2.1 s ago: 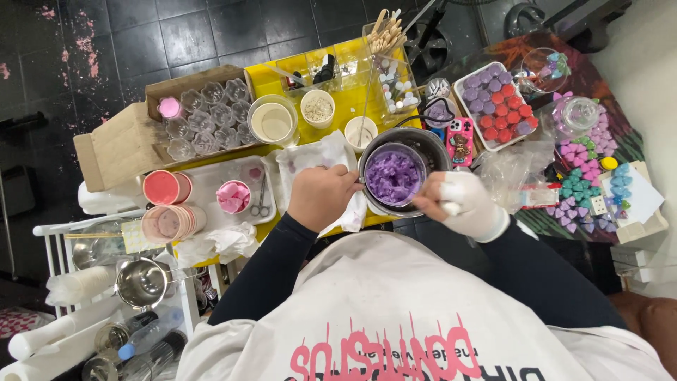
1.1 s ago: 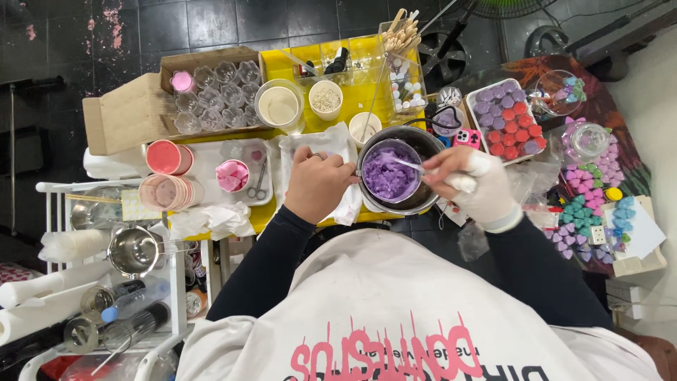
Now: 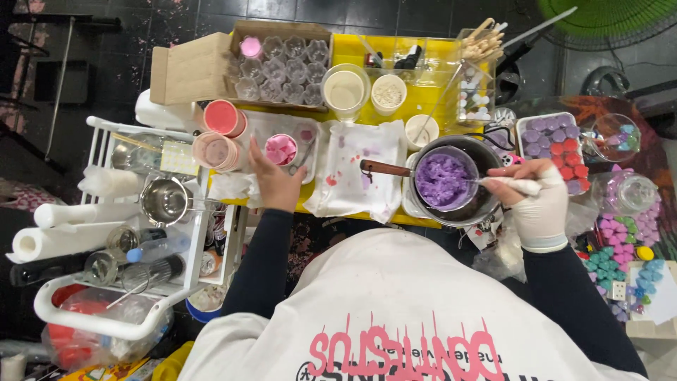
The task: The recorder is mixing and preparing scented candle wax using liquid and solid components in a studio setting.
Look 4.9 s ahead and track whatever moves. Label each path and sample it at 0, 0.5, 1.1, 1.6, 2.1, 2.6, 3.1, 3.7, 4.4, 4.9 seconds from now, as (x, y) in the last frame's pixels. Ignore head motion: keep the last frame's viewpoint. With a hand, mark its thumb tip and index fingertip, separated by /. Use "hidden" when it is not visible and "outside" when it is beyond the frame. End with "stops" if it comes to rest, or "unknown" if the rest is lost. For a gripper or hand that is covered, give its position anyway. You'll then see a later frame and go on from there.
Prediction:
white paper cup: (280, 149) (280, 152) (347, 161) (428, 171) (439, 175) (448, 174) (452, 177) (458, 172) (460, 167) (455, 163)
metal spoon with white wrapped handle: (501, 184) (497, 189) (519, 191) (515, 199) (516, 204) (515, 208) (523, 209) (515, 197) (516, 203) (531, 215)
left hand: (306, 166)/(249, 137) (297, 161)/(249, 132) (367, 179)/(320, 114) (436, 194)/(428, 134) (434, 184)/(457, 135) (434, 175)/(452, 159) (442, 200)/(469, 155) (468, 184)/(477, 144) (469, 167)/(476, 135) (461, 150)/(465, 128)
right hand: (493, 182)/(516, 174) (493, 185)/(514, 180) (515, 189)/(537, 185) (511, 198)/(530, 197) (502, 200)/(520, 202) (501, 204)/(517, 206) (510, 207)/(522, 208) (505, 197)/(516, 194) (505, 201)/(515, 201) (525, 217)/(548, 224)

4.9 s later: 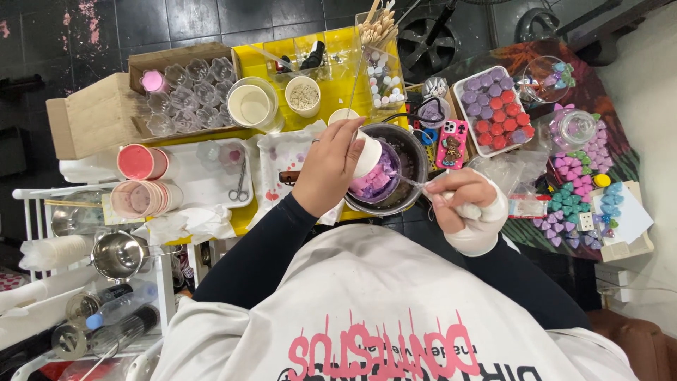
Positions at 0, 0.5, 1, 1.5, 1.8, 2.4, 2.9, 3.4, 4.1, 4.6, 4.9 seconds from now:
white paper cup: (366, 155) (357, 151) (350, 148) (349, 153) (342, 152) (319, 170) (316, 174) (340, 168) (366, 162) (356, 154) (356, 158)
metal spoon with white wrapped handle: (439, 193) (436, 196) (428, 199) (431, 188) (434, 173) (418, 172) (408, 172) (415, 156) (417, 144) stops
left hand: (362, 143)/(361, 119) (348, 134)/(354, 118) (334, 126)/(344, 116) (333, 119)/(337, 132) (324, 129)/(327, 133) (288, 151)/(312, 147) (280, 153)/(308, 152) (318, 143)/(339, 150) (367, 130)/(355, 150) (349, 120)/(345, 144) (349, 122)/(345, 148)
right hand: (435, 196)/(453, 199) (426, 192)/(441, 195) (415, 192)/(430, 195) (419, 188)/(431, 183) (433, 169)/(447, 161) (413, 177)/(423, 163) (398, 177)/(410, 166) (406, 160)/(421, 148) (376, 182)/(373, 170) (381, 183)/(367, 170) (378, 178)/(369, 159)

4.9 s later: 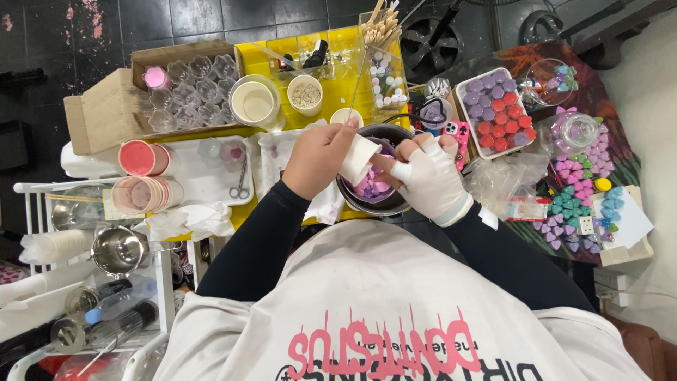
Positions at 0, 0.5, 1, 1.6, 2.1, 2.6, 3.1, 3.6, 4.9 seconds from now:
white paper cup: (360, 159) (358, 154) (355, 154) (350, 154) (342, 141) (365, 156) (352, 151) (350, 152) (368, 151)
left hand: (353, 122)/(349, 149) (349, 120)/(355, 148) (337, 121)/(359, 135) (329, 115)/(364, 130) (319, 113)/(347, 121) (350, 135)/(353, 127) (328, 121)/(348, 132) (327, 123)/(347, 134) (352, 121)/(377, 129)
right hand: (381, 179)/(372, 159) (383, 182)/(371, 177) (356, 186)/(362, 136) (341, 201)/(346, 155) (354, 189)/(341, 165) (362, 180)/(379, 167) (371, 190)/(379, 177) (386, 177)/(389, 174) (348, 182)/(361, 131)

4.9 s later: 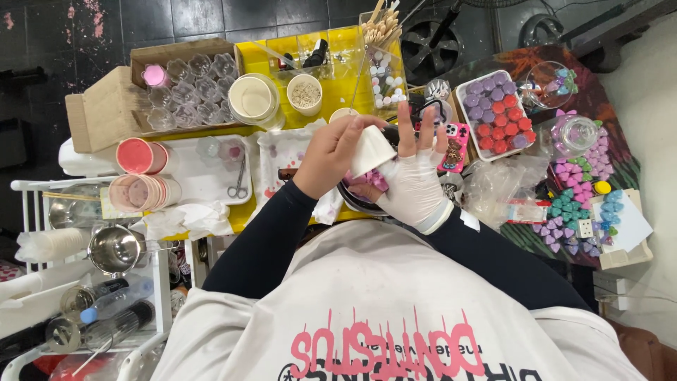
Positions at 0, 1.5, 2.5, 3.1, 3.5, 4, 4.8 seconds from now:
white paper cup: (371, 150) (358, 156) (372, 150) (363, 145) (348, 147) (317, 157) (207, 217)
left hand: (356, 120)/(380, 129) (342, 129)/(370, 130) (355, 123)/(375, 125) (346, 123)/(364, 118) (323, 121)/(344, 117) (294, 137)/(316, 128) (226, 233)/(198, 202)
right hand: (351, 182)/(364, 130) (360, 184)/(367, 144) (352, 176)/(374, 128) (380, 185)/(389, 178) (380, 184)/(390, 183) (379, 179)/(387, 172) (386, 184)/(404, 178)

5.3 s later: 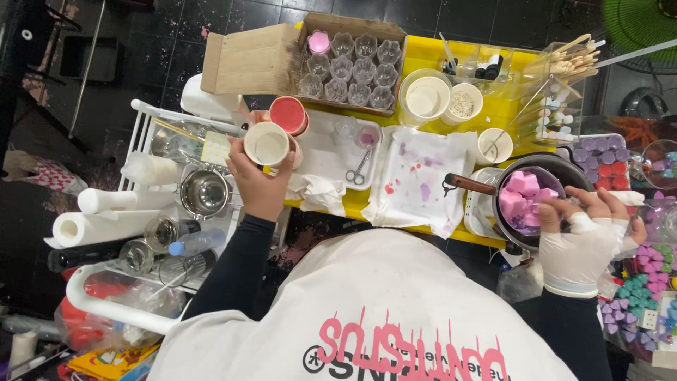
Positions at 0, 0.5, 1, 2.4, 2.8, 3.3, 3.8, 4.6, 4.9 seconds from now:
crumpled white tissue: (316, 193) (316, 193) (316, 193) (316, 193) (316, 193) (312, 194) (297, 192) (305, 190) (301, 186)
left hand: (292, 154)/(242, 137) (299, 150)/(225, 138) (288, 162)/(254, 143) (569, 224)/(577, 181) (526, 218)/(537, 211) (322, 208)/(314, 190) (311, 203)/(312, 199) stops
right hand: (541, 216)/(550, 219) (543, 202)/(556, 204) (540, 195)/(547, 197) outside/(621, 184) (539, 224)/(561, 229) (389, 233)/(382, 226) (323, 205)/(327, 196) (332, 207)/(343, 179) (427, 233)/(426, 219)

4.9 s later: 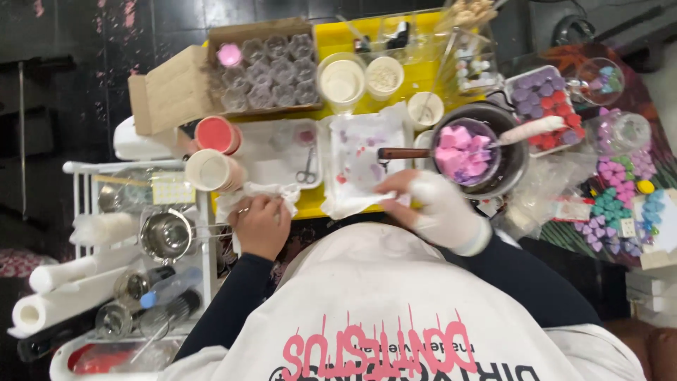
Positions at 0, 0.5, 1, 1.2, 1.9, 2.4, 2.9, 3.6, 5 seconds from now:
metal spoon with white wrapped handle: (526, 131) (526, 131) (530, 126) (525, 138) (525, 148) (532, 149) (535, 139) (536, 124) (544, 145)
small melting pot with wooden handle: (465, 153) (465, 153) (474, 142) stops
crumpled white tissue: (262, 195) (293, 189) stops
left hand: (283, 207)/(280, 202) (374, 154)/(367, 152) (440, 150)/(439, 133) (441, 149)/(442, 129) (440, 146)/(439, 138) stops
right hand: (386, 204)/(381, 191) (540, 113)/(588, 77) (539, 123)/(531, 120) (520, 147)/(522, 130) (504, 153)/(517, 144) (508, 154)/(523, 144) (511, 148)/(523, 138) (518, 125)/(534, 118) (519, 148)/(543, 138)

